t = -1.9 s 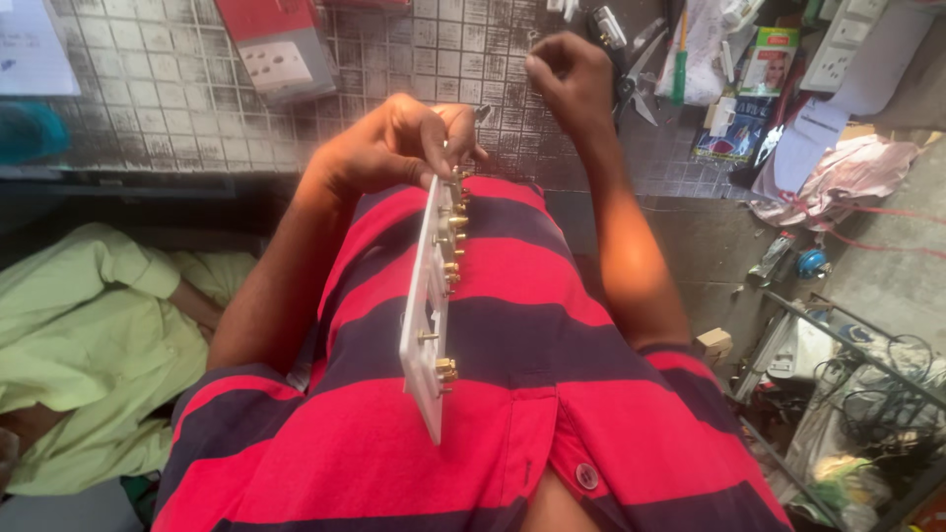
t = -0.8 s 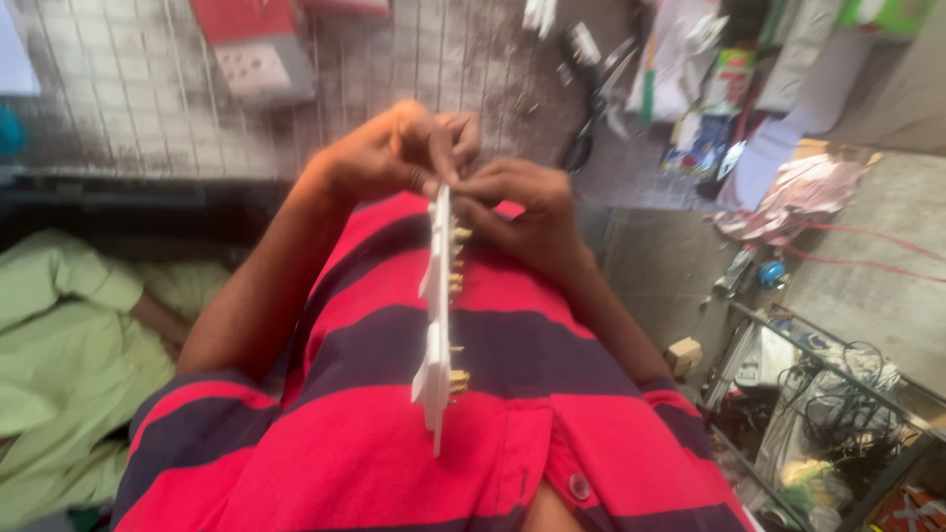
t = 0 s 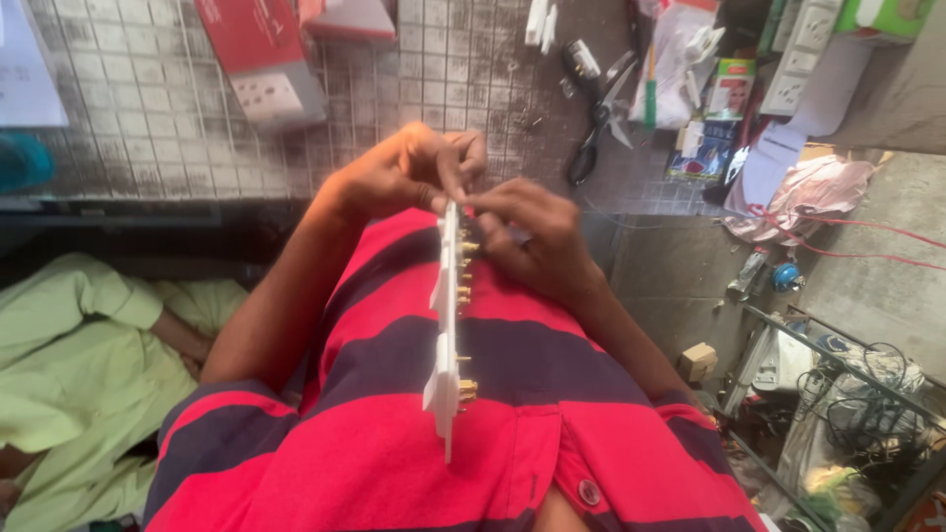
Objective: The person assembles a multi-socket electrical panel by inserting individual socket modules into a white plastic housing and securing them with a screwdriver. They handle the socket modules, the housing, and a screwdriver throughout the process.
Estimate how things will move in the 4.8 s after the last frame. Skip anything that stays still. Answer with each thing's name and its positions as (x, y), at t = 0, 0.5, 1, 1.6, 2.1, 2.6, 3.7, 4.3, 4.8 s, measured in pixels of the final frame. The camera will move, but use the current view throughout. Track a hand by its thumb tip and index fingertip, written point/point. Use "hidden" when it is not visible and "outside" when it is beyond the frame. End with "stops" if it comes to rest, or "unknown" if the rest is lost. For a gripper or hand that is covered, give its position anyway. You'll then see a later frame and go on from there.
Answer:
white multi-socket panel: (448, 318) (452, 318) (451, 319) (453, 326) (449, 326) (463, 81) (472, 96) stops
red and grey socket box: (262, 59) (262, 59) (262, 59) (262, 59) (262, 59) (262, 59) (276, 61) (283, 73) (279, 54)
left hand: (443, 218)/(453, 203) (448, 219)/(457, 202) (448, 224)/(457, 206) (450, 229)/(461, 212) (447, 227)/(456, 214) (431, 99)/(431, 76) (302, 33)/outside outside/(302, 12) (255, 45)/(261, 7)
right hand: (484, 218)/(472, 202) (495, 212)/(479, 197) (495, 210)/(478, 198) (495, 218)/(477, 207) (486, 227)/(475, 215) (481, 146)/(482, 105) (485, 144)/(483, 127) (519, 146)/(516, 129) (500, 149)/(500, 132)

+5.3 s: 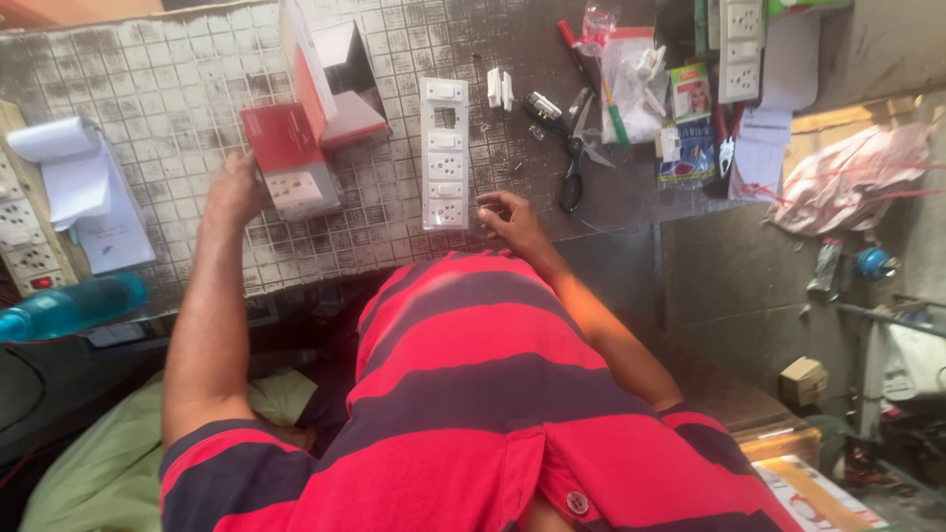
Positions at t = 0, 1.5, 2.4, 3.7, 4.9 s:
white socket module: hidden (422, 255) (482, 171) (525, 174) (494, 155)
clear plastic wrapper with red stripe: hidden (420, 259) (479, 169) (472, 145) hidden
left hand: (286, 182)/(268, 150) (408, 237)/(420, 225) (476, 142)/(471, 147) (460, 121)/(468, 114) (475, 155)/(476, 150)
right hand: (479, 211)/(476, 198) (434, 234)/(438, 232) (483, 167)/(484, 151) (528, 162)/(522, 165) (484, 172)/(490, 136)

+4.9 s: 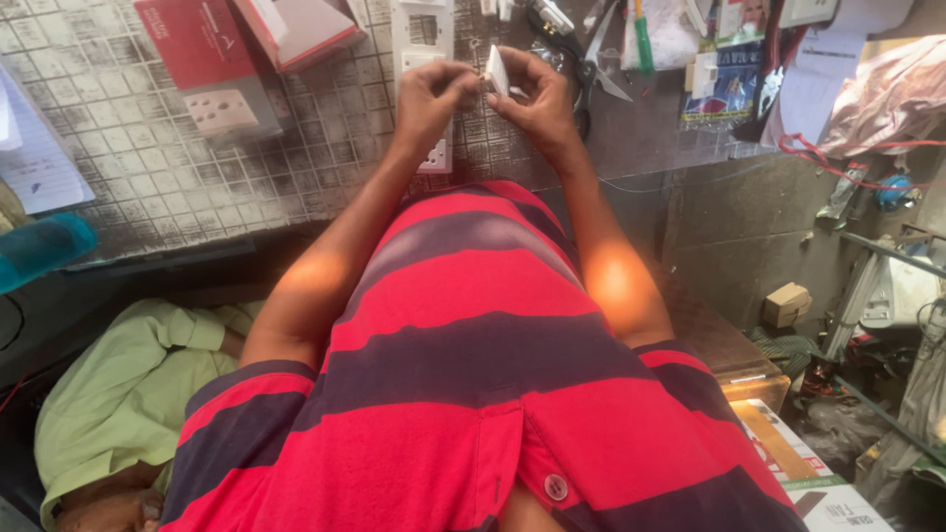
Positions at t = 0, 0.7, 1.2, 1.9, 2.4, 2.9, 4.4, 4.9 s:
white multi-socket panel: (424, 66) (428, 75) (430, 110) (442, 135) (440, 124) (430, 123) hidden hidden
white socket module: (497, 71) (432, 42) (432, 103) (444, 131) (442, 115) (432, 123) hidden hidden
left hand: (474, 70)/(476, 61) (426, 33)/(417, 12) (423, 102)/(421, 89) (429, 129)/(423, 122) (429, 113)/(428, 88) (444, 132)/(424, 96) unknown
right hand: (482, 97)/(492, 45) (429, 41)/outside (446, 120)/(449, 96) (453, 136)/(461, 122) (448, 114)/(452, 88) (443, 125)/(450, 108) unknown

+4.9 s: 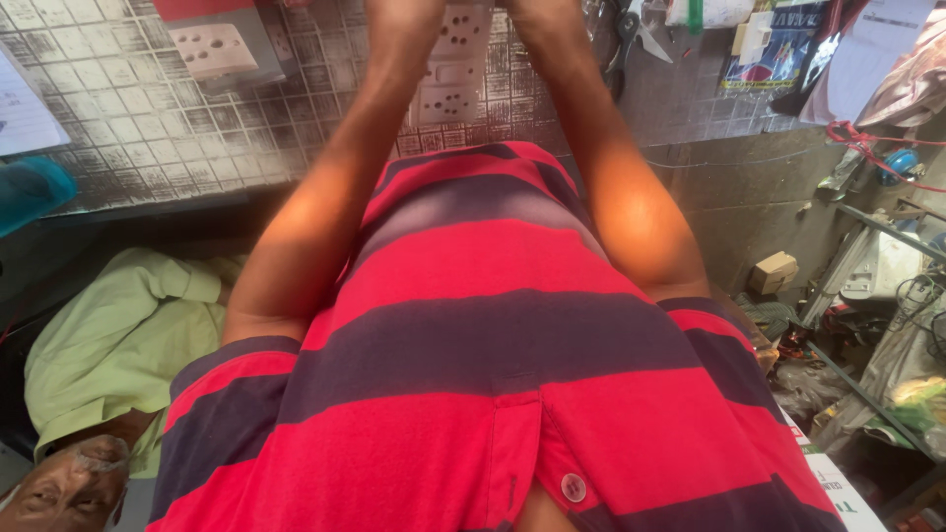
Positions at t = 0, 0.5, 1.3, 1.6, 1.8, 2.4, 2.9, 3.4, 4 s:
white multi-socket panel: hidden (457, 24) (510, 75) (483, 64) (415, 50) (416, 49) (408, 46) stops
white socket module: hidden hidden (513, 33) (447, 7) outside stops
clear plastic wrapper with red stripe: (568, 36) (568, 36) (568, 36) (568, 36) (568, 36) (578, 47) (587, 66) stops

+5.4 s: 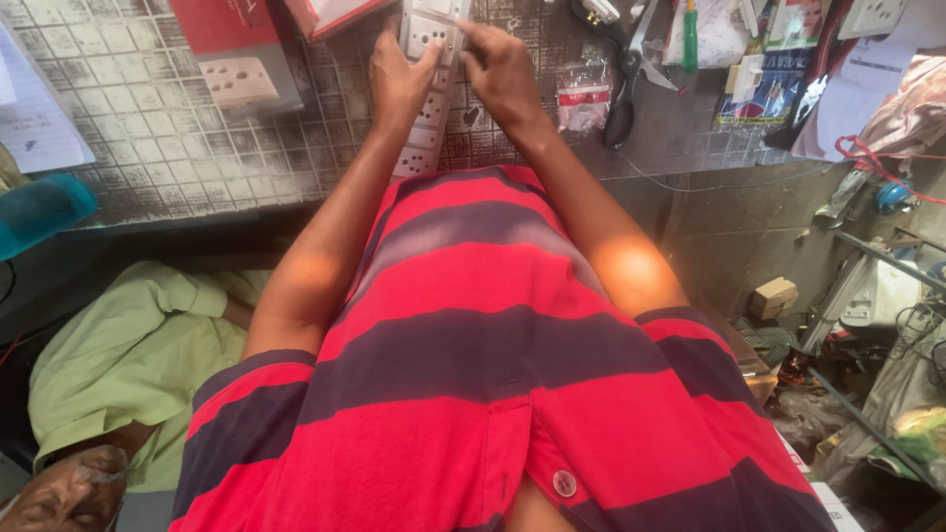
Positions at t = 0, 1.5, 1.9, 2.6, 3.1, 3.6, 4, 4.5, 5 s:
white multi-socket panel: (432, 81) (445, 120) (449, 125) (467, 125) (488, 120) (485, 115) (487, 110) stops
white socket module: (432, 40) (454, 61) (465, 59) (489, 46) (513, 35) (508, 30) (510, 26) (512, 27) (504, 28)
left hand: (447, 32)/outside (421, 66)/(487, 14) (434, 52)/(496, 21) (468, 39)/(519, 11) (498, 39)/outside (492, 29)/outside (493, 24)/outside (489, 24)/outside (485, 38)/outside
right hand: (458, 47)/(448, 16) (476, 61)/(480, 55) (488, 51)/(486, 46) (500, 54)/(513, 38) (534, 46)/(540, 39) (547, 54)/(545, 25) (573, 33)/(550, 19) (556, 60)/(540, 48) (558, 51)/(546, 32)

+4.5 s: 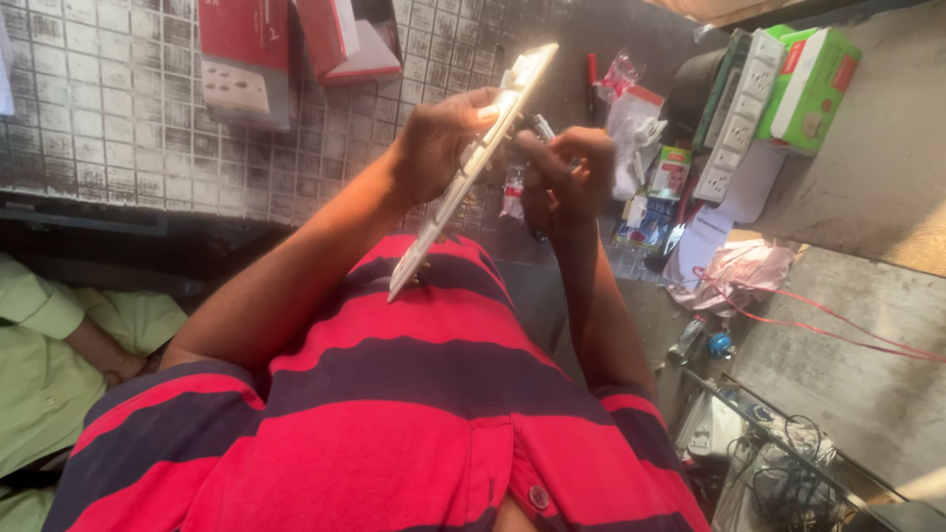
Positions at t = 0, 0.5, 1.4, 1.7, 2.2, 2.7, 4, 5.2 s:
white multi-socket panel: (473, 166) (466, 163) (432, 185) (430, 193) (423, 182) (426, 183) (421, 196) (420, 203)
white socket module: (500, 115) (491, 115) (469, 159) (465, 172) (457, 173) (462, 178) (454, 196) (454, 201)
left hand: (484, 107)/(519, 103) (478, 116)/(516, 105) (448, 154)/(455, 137) (445, 166)/(451, 150) (457, 179)/(451, 166) (446, 186)/(453, 171) (451, 201)/(445, 189) (460, 208)/(454, 194)
right hand: (527, 146)/(523, 130) (530, 140)/(528, 122) (478, 163)/(480, 152) (522, 160)/(524, 161) (471, 177)/(473, 175) (464, 179)/(500, 135) (449, 196)/(470, 177) (454, 203)/(475, 183)

